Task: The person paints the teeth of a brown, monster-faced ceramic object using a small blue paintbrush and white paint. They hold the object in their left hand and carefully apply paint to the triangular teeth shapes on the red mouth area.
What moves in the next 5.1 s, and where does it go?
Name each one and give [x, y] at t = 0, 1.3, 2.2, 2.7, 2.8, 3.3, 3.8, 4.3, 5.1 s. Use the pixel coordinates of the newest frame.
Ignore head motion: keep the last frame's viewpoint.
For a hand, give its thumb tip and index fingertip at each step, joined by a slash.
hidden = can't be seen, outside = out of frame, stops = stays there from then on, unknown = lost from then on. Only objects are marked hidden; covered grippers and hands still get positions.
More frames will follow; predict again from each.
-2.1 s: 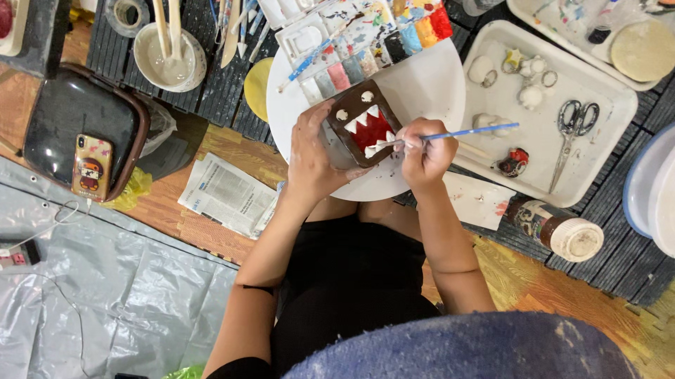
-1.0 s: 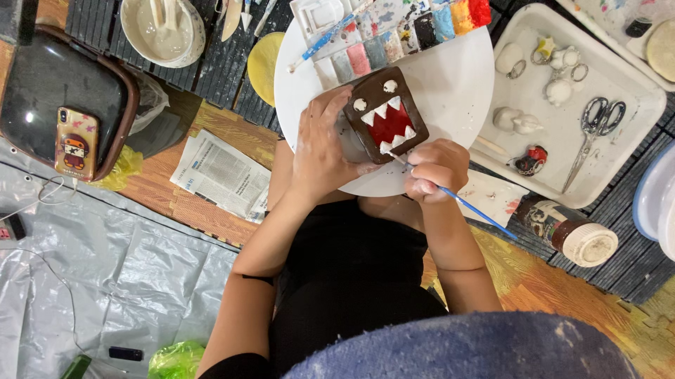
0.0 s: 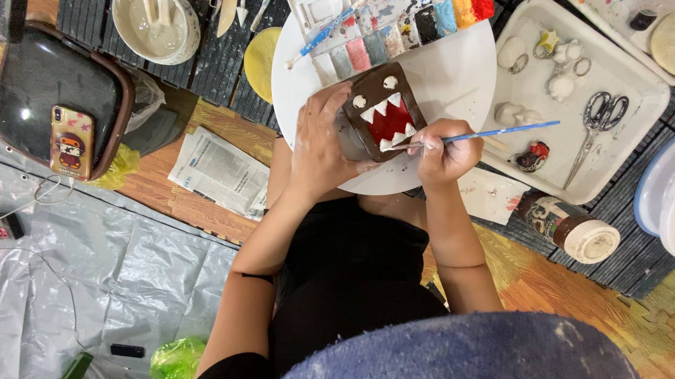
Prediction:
brown monster-faced ceramic block: [383, 114] [389, 116] [387, 119] [388, 127] stops
thin blue paintbrush: [470, 136] outside [465, 62] [429, 74] [424, 75] [422, 78] [419, 80] [430, 82] [439, 86]
left hand: [379, 162]/[346, 91] [392, 161]/[350, 90] [379, 165]/[353, 84] [373, 181]/[365, 79] stops
right hand: [432, 127]/[431, 126] outside [434, 80]/[434, 92] [407, 108]/[409, 111] [402, 110]/[407, 113] [398, 112]/[407, 114] [396, 113]/[405, 115] [400, 109]/[410, 111] [403, 107]/[413, 111]

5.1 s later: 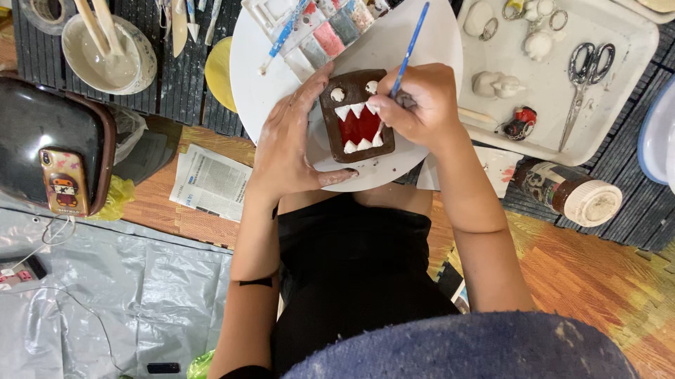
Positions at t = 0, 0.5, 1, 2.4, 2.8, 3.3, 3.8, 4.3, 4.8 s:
thin blue paintbrush: [403, 67] [366, 87] [389, 72] [380, 71] [379, 70] [399, 71] [386, 70] [397, 69] [409, 71]
right hand: [368, 96]/[381, 98] [347, 115]/[376, 111] [365, 105]/[381, 107] [364, 104]/[376, 103] [364, 105]/[376, 104] [374, 90]/[382, 94] [366, 105]/[378, 104] [372, 99]/[382, 101] [380, 89]/[388, 94]

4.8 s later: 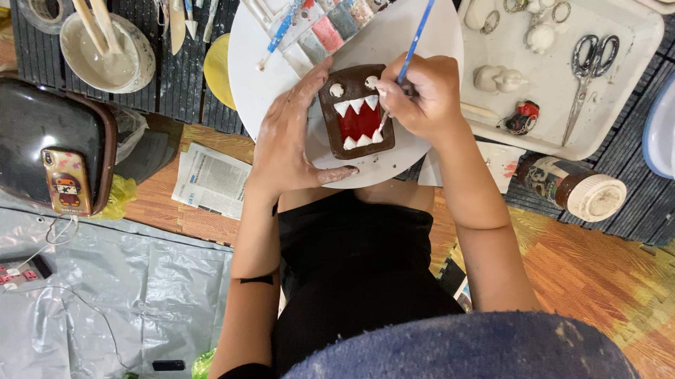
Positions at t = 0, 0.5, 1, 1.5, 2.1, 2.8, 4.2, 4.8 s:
thin blue paintbrush: [407, 63] [402, 62] [446, 60] [446, 98] [438, 119] [421, 141] [422, 141] [420, 149]
left hand: [357, 170]/[322, 75] [359, 170]/[324, 75] [346, 169]/[327, 82] [380, 183]/[304, 122] [361, 180]/[320, 90] [364, 167]/[307, 84] stops
right hand: [378, 82]/[386, 88] [383, 81]/[386, 90] [452, 60]/[430, 70] [423, 101]/[422, 96] [398, 128]/[398, 125] [376, 139]/[383, 137] [372, 144]/[384, 135] [370, 146]/[380, 140]

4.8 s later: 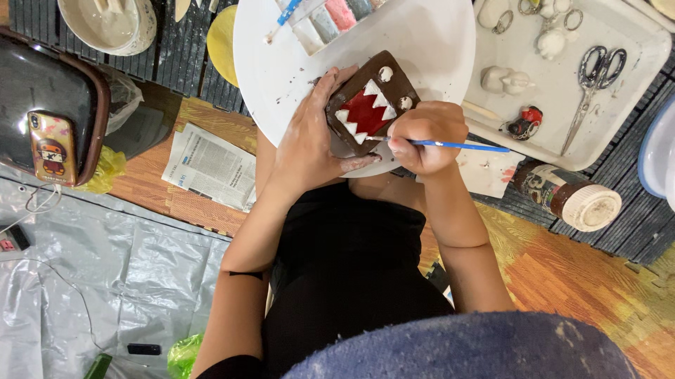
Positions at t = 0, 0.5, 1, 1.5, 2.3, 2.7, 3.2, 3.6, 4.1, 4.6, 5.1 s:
thin blue paintbrush: [438, 144] [426, 153] [424, 162] [441, 158] [446, 149] [442, 149] [462, 121] [455, 112] [460, 115] [448, 109] [429, 107]
right hand: [389, 136]/[397, 132] [377, 140]/[391, 137] [370, 149]/[386, 142] [391, 147]/[400, 138] [393, 135]/[403, 129] [392, 134]/[403, 132] [424, 117]/[421, 118] [412, 110]/[410, 121] [422, 109]/[419, 117] [404, 104]/[403, 112] [383, 108]/[388, 114]

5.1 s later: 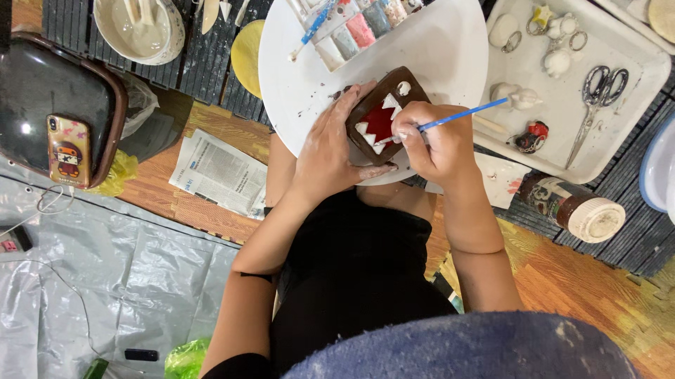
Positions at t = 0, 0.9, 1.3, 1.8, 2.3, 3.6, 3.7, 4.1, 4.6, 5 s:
thin blue paintbrush: [443, 121] [430, 121] [426, 118] [445, 103] [448, 104] [444, 105] [449, 101] [442, 99] [442, 163] [436, 167]
right hand: [399, 121]/[403, 127] [375, 129]/[400, 126] [370, 125]/[398, 122] [386, 104]/[405, 110] [393, 101]/[407, 112] [400, 103]/[403, 111] [408, 97]/[409, 105] [397, 99]/[403, 110] [393, 141]/[400, 137] [389, 145]/[398, 142]

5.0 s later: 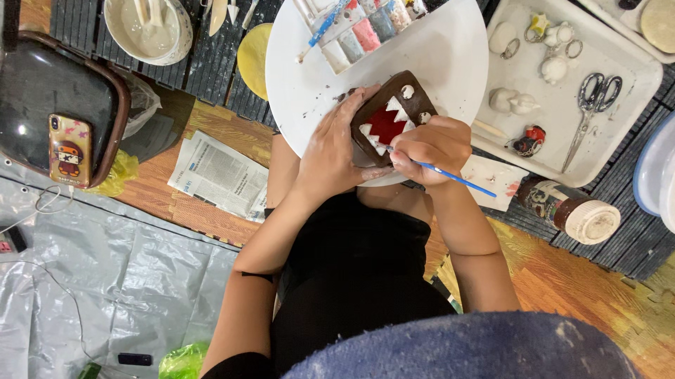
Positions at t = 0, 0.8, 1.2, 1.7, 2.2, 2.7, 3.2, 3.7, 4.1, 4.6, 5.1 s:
brown monster-faced ceramic block: [391, 119] [390, 119] [390, 119] [390, 119] [390, 119] [392, 125] [393, 125] [393, 125] [392, 125] [394, 138] [392, 140]
thin blue paintbrush: [437, 171] [437, 144] [438, 137] [443, 122] [475, 119] [487, 149] [442, 165] [453, 132] [478, 128] [486, 140] [500, 58]
left hand: [393, 167]/[359, 91] [389, 171]/[360, 91] [388, 170]/[360, 91] [394, 171]/[360, 91] [394, 173]/[359, 91] [395, 180]/[355, 93] [396, 176]/[360, 97] [397, 180]/[357, 97] [396, 181]/[359, 94] [393, 187]/[368, 105] [400, 187]/[364, 102]
right hand: [391, 148]/[399, 146] [389, 130]/[405, 140] [389, 123]/[404, 131] [396, 113]/[407, 125] [432, 104]/[429, 114] [466, 132]/[456, 132] [396, 148]/[404, 148] [406, 128]/[412, 135] [428, 111]/[428, 117] [511, 127]/[478, 127] [454, 45]/[453, 44]

